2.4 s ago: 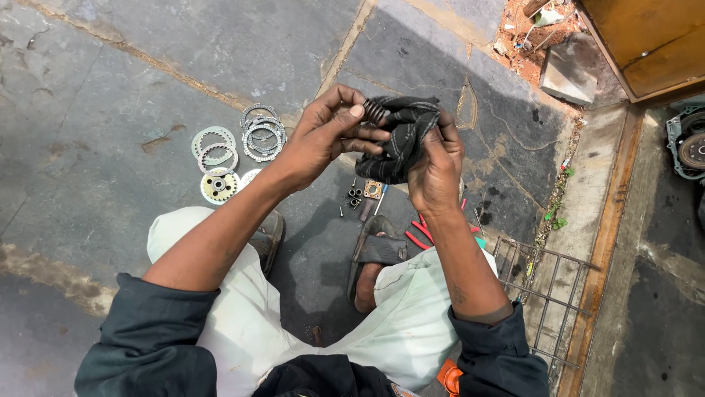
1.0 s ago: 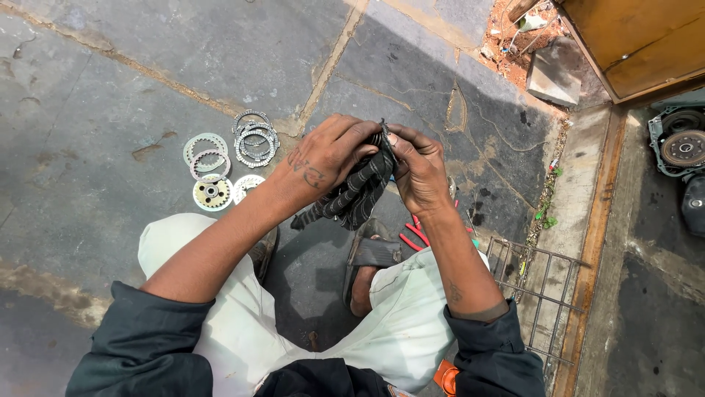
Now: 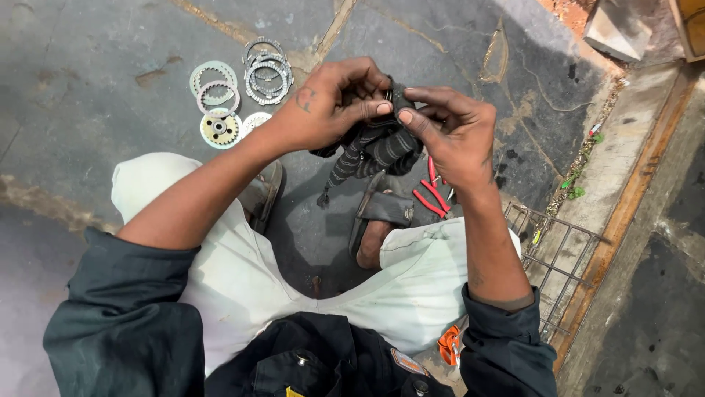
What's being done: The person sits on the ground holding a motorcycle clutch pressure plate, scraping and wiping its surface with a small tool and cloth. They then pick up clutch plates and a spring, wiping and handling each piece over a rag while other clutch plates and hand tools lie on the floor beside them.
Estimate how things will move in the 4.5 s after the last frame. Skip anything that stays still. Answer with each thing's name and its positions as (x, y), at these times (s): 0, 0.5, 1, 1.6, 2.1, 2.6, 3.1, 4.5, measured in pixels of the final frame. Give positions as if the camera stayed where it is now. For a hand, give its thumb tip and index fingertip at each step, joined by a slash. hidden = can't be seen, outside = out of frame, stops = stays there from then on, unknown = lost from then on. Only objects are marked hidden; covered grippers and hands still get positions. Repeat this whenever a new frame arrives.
dark striped rag: (374, 143) (388, 231) (368, 205) (385, 199) (367, 188) (346, 183) (373, 167) (357, 154)
metal coil spring: (391, 99) (317, 92) (313, 105) (311, 116) stops
metal coil spring: (360, 144) (360, 144) (360, 144) (360, 144) (353, 147) (365, 99) (352, 186) hidden
left hand: (386, 106)/(382, 94) (315, 104)/(319, 94) (304, 114)/(312, 110) (348, 147)/(348, 149) (349, 146)/(350, 146) (355, 103)/(351, 101) (347, 186)/(354, 186) (359, 193)/(360, 171)
right hand: (404, 117)/(410, 95) (374, 276)/(369, 276) (392, 263)/(380, 255) (390, 237)/(379, 231) (371, 223)/(356, 211) (379, 160)/(375, 160) (378, 199)/(371, 176) (386, 195)/(389, 179)

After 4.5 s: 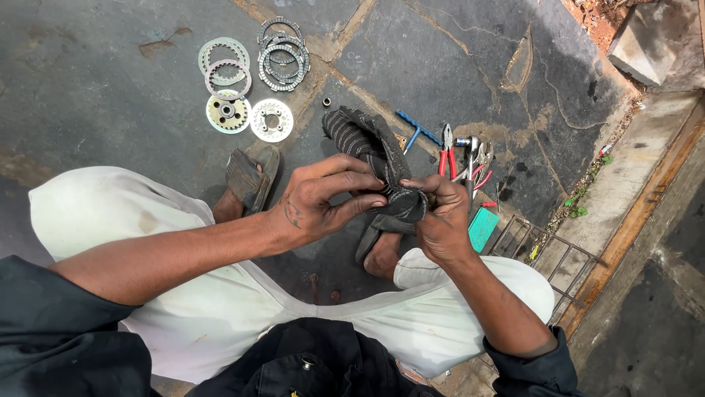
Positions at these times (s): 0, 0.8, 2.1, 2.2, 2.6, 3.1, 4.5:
dark striped rag: (377, 160) (411, 168) (378, 211) (378, 208) (383, 224) (369, 170) (392, 183)
metal coil spring: hidden (380, 152) hidden hidden hidden hidden (369, 173)
left hand: (379, 207)/(383, 184) (367, 168)/(371, 157) (375, 189)/(380, 183) (376, 195)/(380, 186) (364, 216)/(378, 201) (372, 202)/(378, 189) (368, 185)/(370, 161)
right hand: (403, 208)/(407, 191) (457, 165)/(442, 137) (390, 185)/(386, 166) (391, 188)/(386, 171) (384, 185)/(370, 180) (390, 185)/(386, 172) (420, 176)/(415, 162)

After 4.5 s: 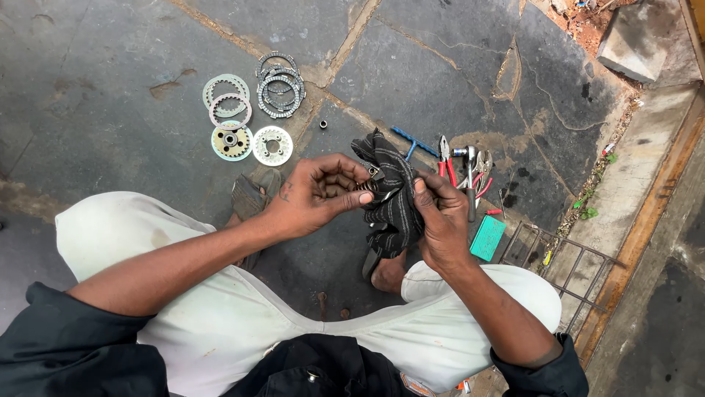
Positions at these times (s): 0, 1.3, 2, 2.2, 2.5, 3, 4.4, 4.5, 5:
dark striped rag: (393, 196) (384, 223) (377, 205) (373, 241) (388, 244) (385, 225) (385, 226) (384, 228) (388, 216)
metal coil spring: (363, 189) (379, 196) (374, 191) (386, 204) (361, 134) (320, 122) (327, 143) stops
metal coil spring: (374, 167) (374, 167) (374, 167) (374, 167) (374, 167) (374, 167) (372, 162) (370, 161) (382, 138)
left hand: (366, 200)/(368, 177) (371, 216)/(379, 198) (368, 204)/(369, 196) (371, 216)/(374, 201) (342, 136)/(342, 129) (310, 128)/(312, 128) (366, 165)/(367, 165) (368, 163)/(367, 164) (369, 137)/(367, 139)
right hand: (420, 188)/(414, 175) (397, 198)/(387, 192) (384, 203)/(383, 191) (391, 184)/(384, 184) (368, 285)/(362, 278) (376, 281)/(376, 274) (378, 276)/(375, 273) (377, 274)/(373, 269) (411, 234)/(398, 227)

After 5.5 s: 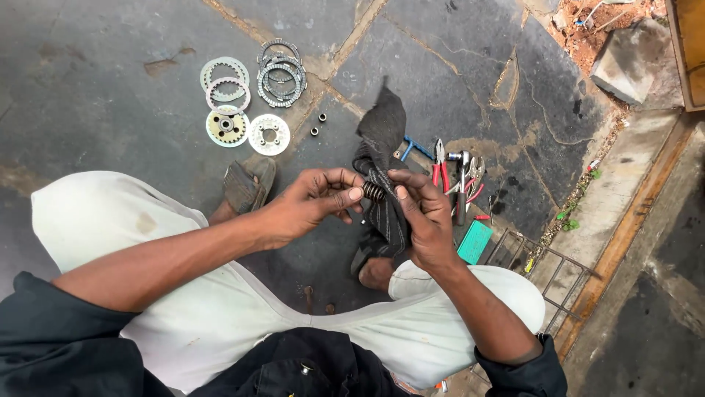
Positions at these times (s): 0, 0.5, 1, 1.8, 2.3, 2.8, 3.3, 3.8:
dark striped rag: (383, 165) (359, 175) (366, 181) (348, 184) (352, 153) (362, 136) (349, 173) (335, 157)
metal coil spring: (373, 192) (355, 184) (359, 183) (353, 180) (365, 179) (359, 167) (358, 174) (358, 181)
left hand: (358, 192)/(365, 195) (355, 191)/(363, 198) (354, 191)/(361, 195) (349, 191)/(349, 172) (357, 198)/(358, 176) (348, 181)/(355, 160) (351, 189)/(352, 189) (352, 198)/(357, 189)
right hand: (404, 190)/(397, 175) (387, 214)/(393, 179) (402, 177)/(397, 167) (368, 202)/(368, 185) (378, 191)/(387, 189) (384, 198)/(391, 181) (359, 202)/(362, 182) (364, 199)/(365, 177)

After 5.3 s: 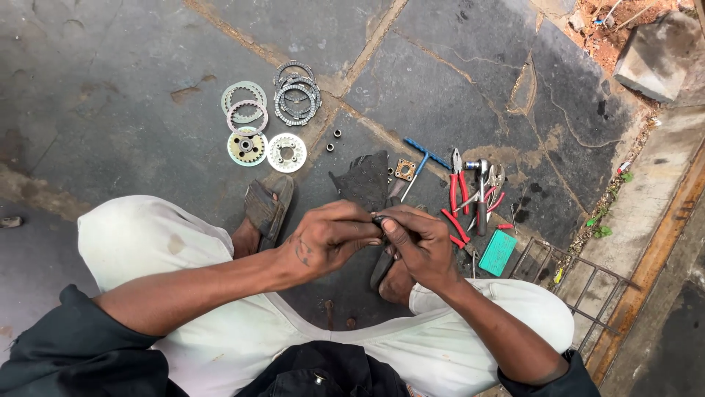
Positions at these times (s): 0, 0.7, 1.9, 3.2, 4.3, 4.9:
dark striped rag: (366, 185) (411, 182) (382, 240) (366, 248) (378, 209) (377, 207)
metal coil spring: hidden (381, 205) (387, 239) hidden (360, 220) (361, 223)
left hand: (371, 245)/(379, 231) (362, 211)/(368, 200) (365, 244)/(379, 230) (373, 249)/(376, 233) (361, 235)/(372, 211) (366, 240)/(366, 219)
right hand: (387, 226)/(377, 218) (443, 192)/(438, 176) (399, 224)/(383, 217) (384, 236)/(381, 225) (423, 192)/(414, 190) (406, 197)/(401, 196)

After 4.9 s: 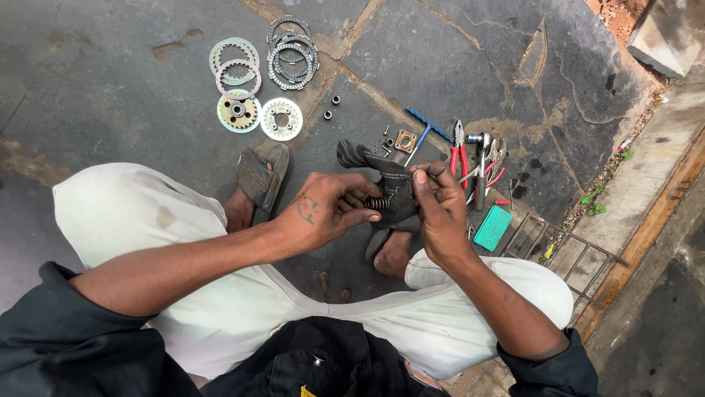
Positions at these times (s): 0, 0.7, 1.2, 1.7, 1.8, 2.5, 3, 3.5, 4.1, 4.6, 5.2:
dark striped rag: (388, 185) (387, 227) (405, 221) (413, 219) (409, 217) (423, 228) (414, 231) (407, 231) (415, 230) (421, 158) (375, 171)
metal coil spring: (377, 203) (379, 211) (362, 163) (310, 114) (309, 114) (323, 120) stops
metal coil spring: (389, 142) (389, 142) (389, 142) (389, 142) (389, 142) (389, 142) (389, 142) (386, 139) (416, 127) (409, 219) (394, 203)
left hand: (377, 219)/(376, 198) (376, 225)/(378, 209) (362, 177)/(366, 161) (303, 113)/(311, 116) (303, 110)/(310, 109) (372, 141)/(376, 136) (383, 142)/(388, 137) (377, 145)/(383, 143) (396, 126)/(412, 124) (395, 215)/(398, 201) (384, 215)/(389, 190)
right hand: (419, 175)/(413, 174) (394, 210)/(390, 198) (385, 261)/(375, 254) (387, 266)/(382, 258) (392, 271)/(387, 264) (406, 284)/(398, 271) (401, 289)/(394, 275) (398, 292)/(392, 278) (415, 219)/(414, 207) (430, 212)/(430, 197) (397, 213)/(397, 184)

